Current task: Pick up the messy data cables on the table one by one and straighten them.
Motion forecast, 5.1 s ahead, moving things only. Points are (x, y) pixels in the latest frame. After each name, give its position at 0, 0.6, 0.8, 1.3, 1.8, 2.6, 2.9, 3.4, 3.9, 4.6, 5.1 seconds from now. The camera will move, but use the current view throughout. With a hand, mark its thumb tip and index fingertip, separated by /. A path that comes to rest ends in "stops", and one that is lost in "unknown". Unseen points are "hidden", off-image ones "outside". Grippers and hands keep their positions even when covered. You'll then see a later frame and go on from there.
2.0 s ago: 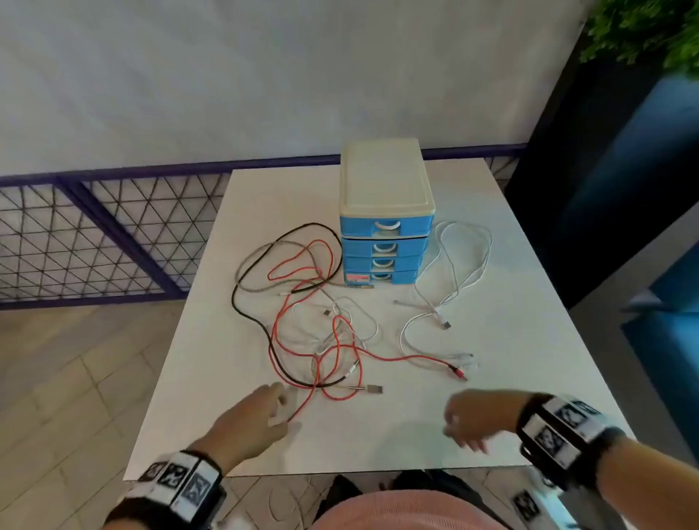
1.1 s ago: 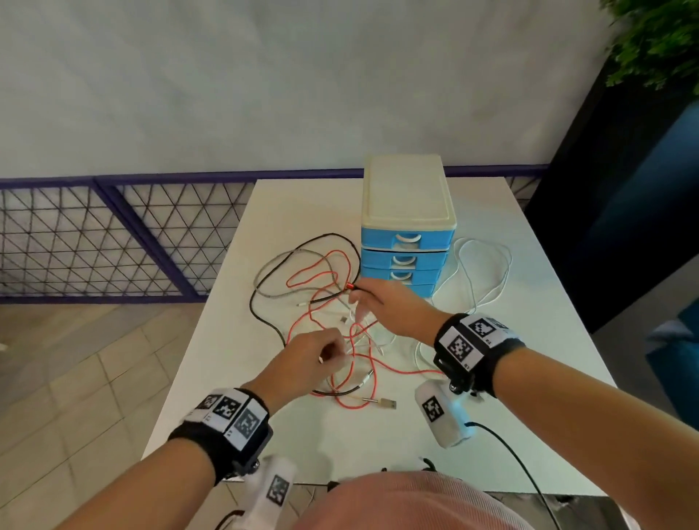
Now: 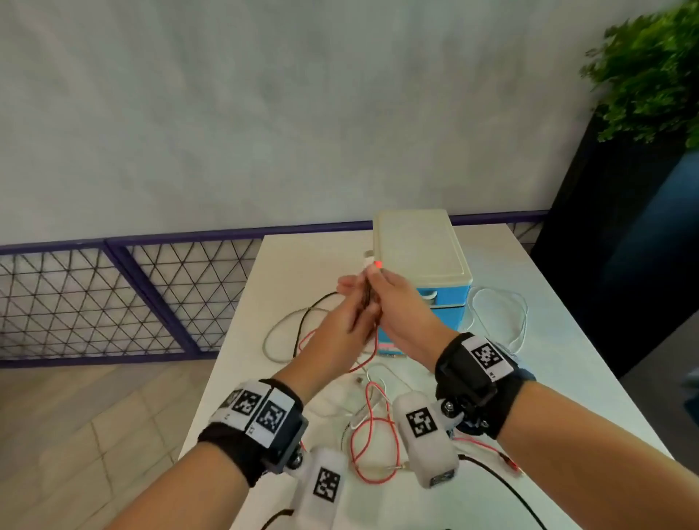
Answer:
red data cable: (371, 410) (333, 364) (353, 367) (332, 381) (339, 399) (365, 415) (347, 384) (370, 438) (371, 437) (362, 429) (355, 438)
black data cable: (308, 315) (354, 316) (364, 345) (341, 283) (341, 259) (345, 405) (316, 365) (318, 357) (340, 387) (342, 365) (336, 362)
grey braided data cable: (273, 350) (273, 350) (273, 350) (273, 350) (273, 350) (273, 350) (281, 386) (296, 402) (382, 345) (353, 328) (363, 300)
left hand: (374, 302)/(385, 304) (297, 330)/(293, 342) (358, 277)/(360, 292) (312, 315)/(304, 337) (280, 289)/(287, 304) (341, 322)/(342, 315) (389, 470)/(384, 465) (401, 407)/(399, 410) (371, 263)/(371, 287) (334, 317)/(329, 337) (288, 326)/(270, 356)
right hand: (373, 265)/(351, 281) (437, 232)/(429, 250) (347, 274)/(350, 288) (382, 227)/(412, 249) (433, 211)/(446, 238) (413, 241)/(397, 250) (409, 249)/(394, 258) (427, 264)/(414, 276) (373, 236)/(359, 248) (356, 277)/(361, 281) (444, 208)/(458, 232)

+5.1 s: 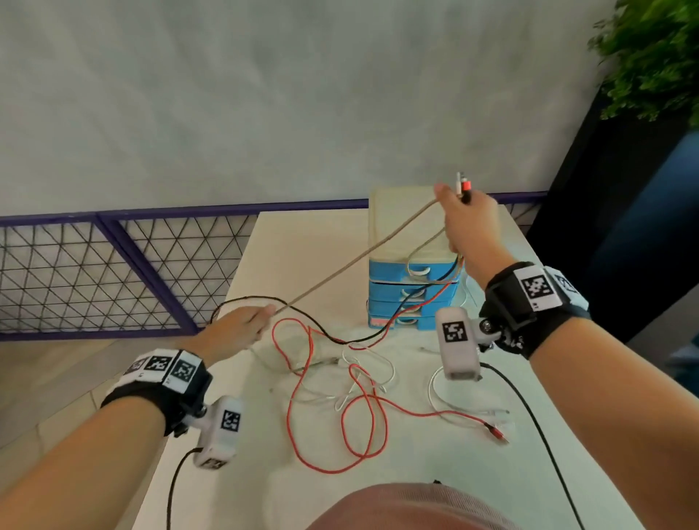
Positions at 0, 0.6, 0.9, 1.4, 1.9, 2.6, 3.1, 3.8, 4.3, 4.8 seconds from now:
red data cable: (344, 404) (343, 404) (347, 406) (349, 403) (349, 376) (357, 374) (357, 373) (366, 373) (336, 374) (319, 359)
black data cable: (328, 334) (320, 329) (320, 328) (320, 327) (314, 327) (355, 352) (355, 354) (349, 359) (331, 335) (346, 334)
grey braided data cable: (349, 262) (304, 304) (336, 350) (347, 335) (330, 293) (343, 324) (339, 340) (338, 345) (325, 341) (308, 348)
thin white data cable: (355, 377) (355, 377) (355, 377) (366, 375) (340, 365) (359, 363) (357, 361) (364, 359) (331, 353) (320, 310)
left hand: (281, 299)/(263, 329) (215, 277)/(209, 291) (277, 371)/(280, 374) (308, 370)/(306, 374) (358, 235)/(344, 219) (353, 295)/(344, 291) (338, 294)/(335, 280) (337, 296)/(316, 309) (306, 322)/(271, 335) (308, 309)/(304, 325)
right hand: (440, 182)/(452, 207) (355, 250)/(371, 255) (373, 247)/(373, 251) (385, 233)/(386, 260) (358, 230)/(349, 250) (375, 232)/(364, 247) (365, 247)/(361, 265) (384, 227)/(374, 244) (426, 195)/(413, 208) (381, 217)/(381, 233)

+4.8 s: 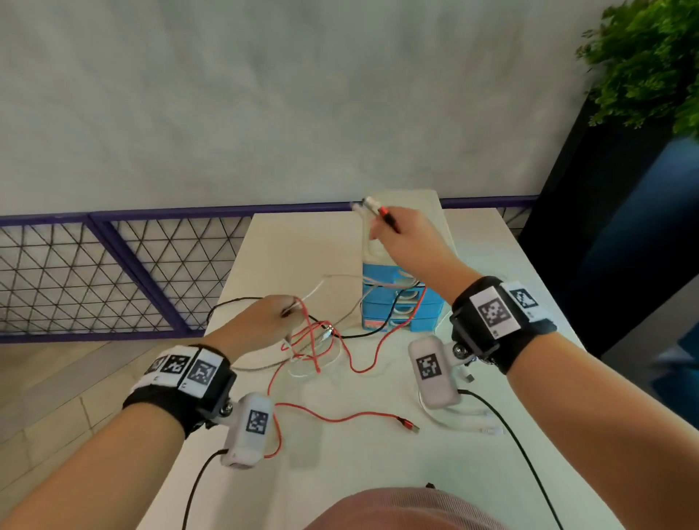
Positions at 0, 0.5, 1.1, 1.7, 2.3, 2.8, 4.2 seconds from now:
red data cable: (311, 361) (337, 354) (316, 366) (331, 368) (337, 358) (352, 352) (322, 336)
black data cable: (339, 335) (337, 344) (322, 336) (326, 335) (340, 323) (353, 321) (316, 320)
grey braided data cable: (300, 350) (326, 364) (316, 366) (336, 360) (324, 362) (344, 355) (321, 341)
thin white data cable: (311, 311) (321, 298) (310, 311) (309, 329) (336, 290) (356, 279) (352, 257)
white data cable: (442, 421) (442, 421) (442, 421) (442, 421) (442, 421) (506, 315) (370, 295)
left hand: (301, 311)/(297, 327) (335, 285)/(330, 306) (264, 361)/(263, 377) (276, 375)/(262, 380) (433, 409)/(443, 409) (466, 422)/(463, 420) (295, 373)/(278, 386)
right hand: (373, 220)/(373, 236) (343, 251)/(368, 267) (409, 198)/(432, 220) (396, 254)/(390, 207) (442, 216)/(434, 226) (472, 233)/(460, 244) (458, 161)/(449, 178)

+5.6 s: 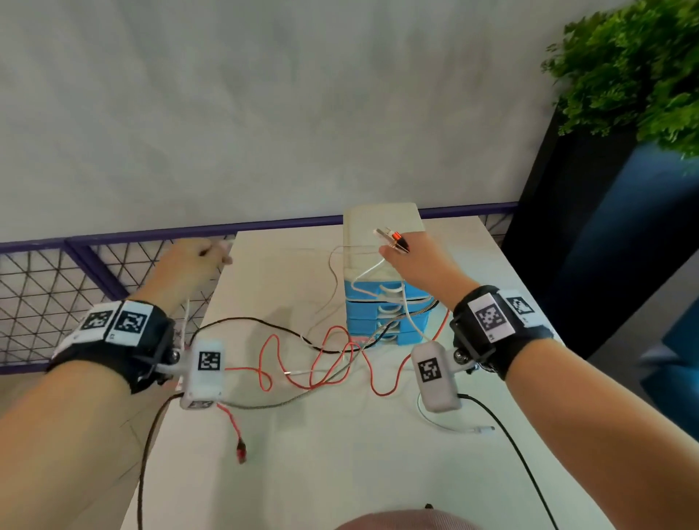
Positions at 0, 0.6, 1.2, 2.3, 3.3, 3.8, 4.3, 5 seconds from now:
red data cable: (317, 372) (320, 356) (327, 344) (337, 364) (306, 342) (322, 353) (328, 365) (311, 386)
black data cable: (311, 344) (315, 345) (317, 331) (325, 350) (306, 339) (322, 344) (333, 343) (322, 374)
grey braided data cable: (311, 388) (315, 386) (317, 387) (306, 395) (306, 381) (327, 363) (328, 360) (311, 386)
thin white data cable: (333, 279) (335, 274) (341, 259) hidden (332, 269) (327, 259) (321, 305) (311, 375)
white data cable: (355, 279) (360, 307) (368, 345) (377, 328) (346, 330) (356, 324) (344, 333) (320, 350)
white data cable: (424, 407) (424, 407) (450, 369) (399, 360) (363, 397) (373, 384) (370, 382) (309, 390)
left hand: (221, 242)/(231, 263) (242, 274)/(246, 266) (429, 437)/(438, 433) (348, 253)/(353, 259) (263, 307)/(263, 292) (348, 278)/(316, 302) (385, 281)/(354, 238) (368, 335)/(362, 339)
right hand: (385, 245)/(400, 263) (385, 249)/(392, 267) (413, 239)/(413, 256) (373, 232)/(352, 243) (397, 201)/(390, 216) (379, 217)/(372, 233) (366, 215)/(352, 229) (384, 205)/(377, 225)

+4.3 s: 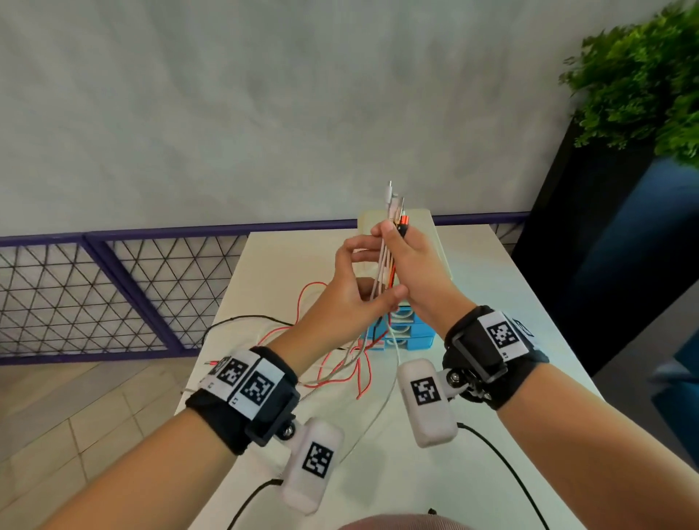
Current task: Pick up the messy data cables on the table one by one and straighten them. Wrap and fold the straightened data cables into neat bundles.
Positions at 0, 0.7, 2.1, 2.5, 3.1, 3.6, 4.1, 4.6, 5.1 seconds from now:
red data cable: (344, 366) (327, 386) (330, 375) (326, 388) (334, 377) (337, 338) (370, 348) (367, 342) (350, 336)
black data cable: (349, 344) (338, 375) (353, 389) (348, 387) (339, 371) (337, 338) (370, 348) (367, 342) (350, 336)
grey braided data cable: (344, 361) (327, 386) (325, 370) (326, 393) (334, 371) (337, 338) (370, 348) (367, 342) (350, 336)
thin white data cable: (338, 306) (327, 375) (330, 370) (326, 388) (334, 371) (337, 338) (370, 348) (367, 342) (350, 336)
white data cable: (366, 333) (343, 347) (352, 358) (342, 382) (339, 365) (337, 338) (370, 348) (367, 342) (350, 336)
white data cable: (391, 382) (332, 387) (364, 396) (347, 399) (333, 383) (337, 338) (369, 348) (366, 342) (349, 337)
left hand: (403, 285)/(372, 242) (383, 338)/(376, 342) (344, 253)/(381, 283) (389, 298)/(386, 321) (377, 322)/(364, 356) (357, 320)/(340, 338) (363, 324)/(358, 336) (373, 336)/(338, 346) (353, 323)/(334, 345)
right hand: (386, 219)/(372, 233) (403, 210)/(397, 229) (370, 236)/(363, 257) (371, 231)/(365, 252) (417, 220)/(408, 236) (393, 251)/(394, 265) (364, 290)/(347, 302) (357, 315)/(361, 335) (360, 328)/(367, 351)

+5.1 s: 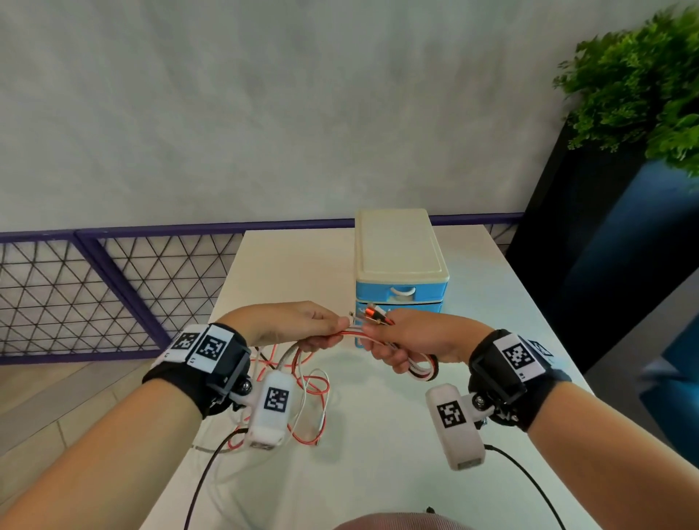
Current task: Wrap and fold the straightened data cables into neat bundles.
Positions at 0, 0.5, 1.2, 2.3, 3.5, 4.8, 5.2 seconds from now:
red data cable: (349, 333) (349, 313) (385, 316) (383, 316) (396, 323) (375, 346) (376, 348)
black data cable: (349, 333) (349, 313) (385, 316) (383, 316) (396, 323) (375, 346) (376, 348)
grey braided data cable: (349, 333) (349, 313) (385, 316) (383, 316) (396, 323) (375, 346) (376, 348)
thin white data cable: (349, 333) (349, 313) (385, 316) (383, 316) (396, 323) (375, 346) (376, 348)
white data cable: (349, 333) (349, 313) (385, 316) (383, 316) (396, 323) (375, 346) (376, 348)
white data cable: (349, 333) (349, 313) (385, 316) (383, 316) (396, 323) (375, 346) (376, 348)
left hand: (352, 320)/(334, 342) (340, 318)/(332, 337) (353, 328)/(365, 314) (396, 347)/(382, 372) (362, 335)/(359, 375) (346, 334)/(349, 311) (352, 360)/(350, 314)
right hand: (360, 325)/(367, 349) (386, 286)/(388, 306) (370, 258)/(360, 294) (386, 246)/(378, 274) (435, 234)/(424, 253) (343, 336)/(337, 351) (351, 364)/(342, 359)

